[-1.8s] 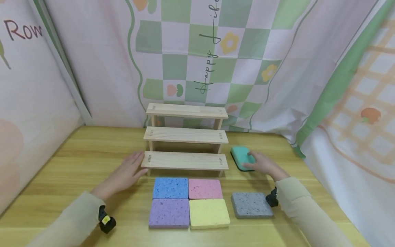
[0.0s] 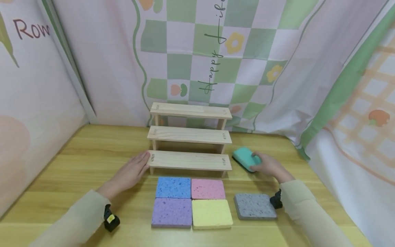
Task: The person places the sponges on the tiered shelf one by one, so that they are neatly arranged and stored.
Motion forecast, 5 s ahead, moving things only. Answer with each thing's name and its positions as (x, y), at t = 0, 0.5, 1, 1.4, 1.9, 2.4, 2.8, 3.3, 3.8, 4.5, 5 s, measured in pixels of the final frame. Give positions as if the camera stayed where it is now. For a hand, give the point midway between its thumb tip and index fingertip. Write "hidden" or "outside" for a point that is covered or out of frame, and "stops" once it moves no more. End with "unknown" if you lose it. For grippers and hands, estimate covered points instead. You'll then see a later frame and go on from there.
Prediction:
teal sponge with dark scouring pad: (247, 159) (252, 150) (258, 130) (253, 114) (232, 102) (212, 100) (197, 96) (183, 100) (179, 104) (174, 105) (173, 105)
right hand: (259, 161) (264, 152) (271, 132) (266, 116) (247, 104) (226, 101) (212, 98) (198, 102) (193, 105) (190, 106) (189, 105)

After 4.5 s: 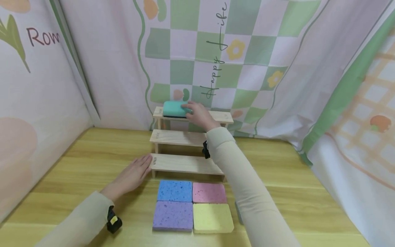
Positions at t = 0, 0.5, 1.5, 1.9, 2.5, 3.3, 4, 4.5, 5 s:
gray sponge: (239, 214) (239, 214) (239, 214) (239, 214) (239, 214) (239, 214) (239, 214) (239, 214) (257, 214)
right hand: (192, 110) (191, 109) (205, 101) (217, 112) (234, 134) (250, 165) (254, 193) (260, 207) (261, 209)

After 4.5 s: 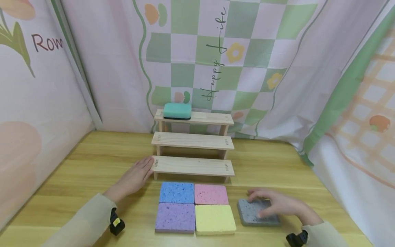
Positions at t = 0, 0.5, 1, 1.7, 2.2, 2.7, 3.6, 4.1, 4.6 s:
gray sponge: (258, 213) (257, 212) (257, 210) (258, 200) (252, 188) (243, 170) (223, 137) (218, 125) (214, 116)
right hand: (261, 207) (262, 210) (263, 209) (264, 199) (259, 186) (250, 170) (232, 137) (226, 126) (221, 117)

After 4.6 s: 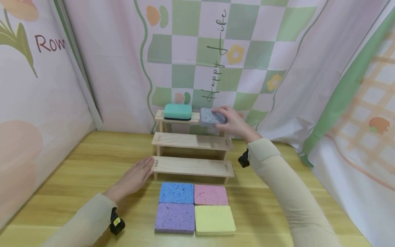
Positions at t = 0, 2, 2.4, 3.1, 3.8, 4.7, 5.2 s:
right hand: (222, 118) (218, 116) (219, 113) (225, 117) (230, 143) (224, 188) (223, 197)

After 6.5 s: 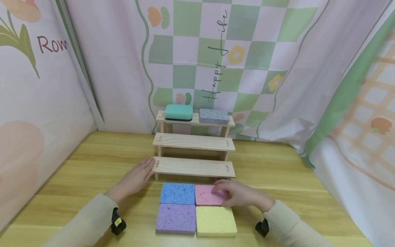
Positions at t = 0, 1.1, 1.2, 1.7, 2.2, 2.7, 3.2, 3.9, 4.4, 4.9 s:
pink sponge: (212, 196) (213, 193) (213, 192) (212, 189) (209, 186) (206, 183) (200, 181) (190, 174) (182, 166) (177, 150)
right hand: (226, 199) (227, 196) (227, 195) (226, 191) (225, 188) (221, 184) (215, 183) (204, 176) (199, 167) (195, 153)

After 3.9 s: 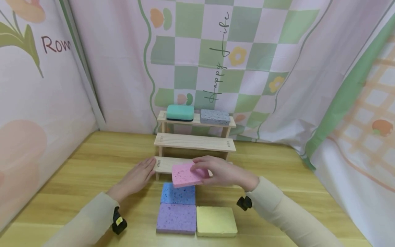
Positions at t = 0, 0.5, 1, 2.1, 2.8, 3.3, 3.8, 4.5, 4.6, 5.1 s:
pink sponge: (191, 174) (184, 166) (178, 150) (181, 138) stops
right hand: (205, 176) (200, 167) (196, 153) (193, 142) (192, 140) (192, 140) (192, 138) (199, 144) (199, 146) (203, 160)

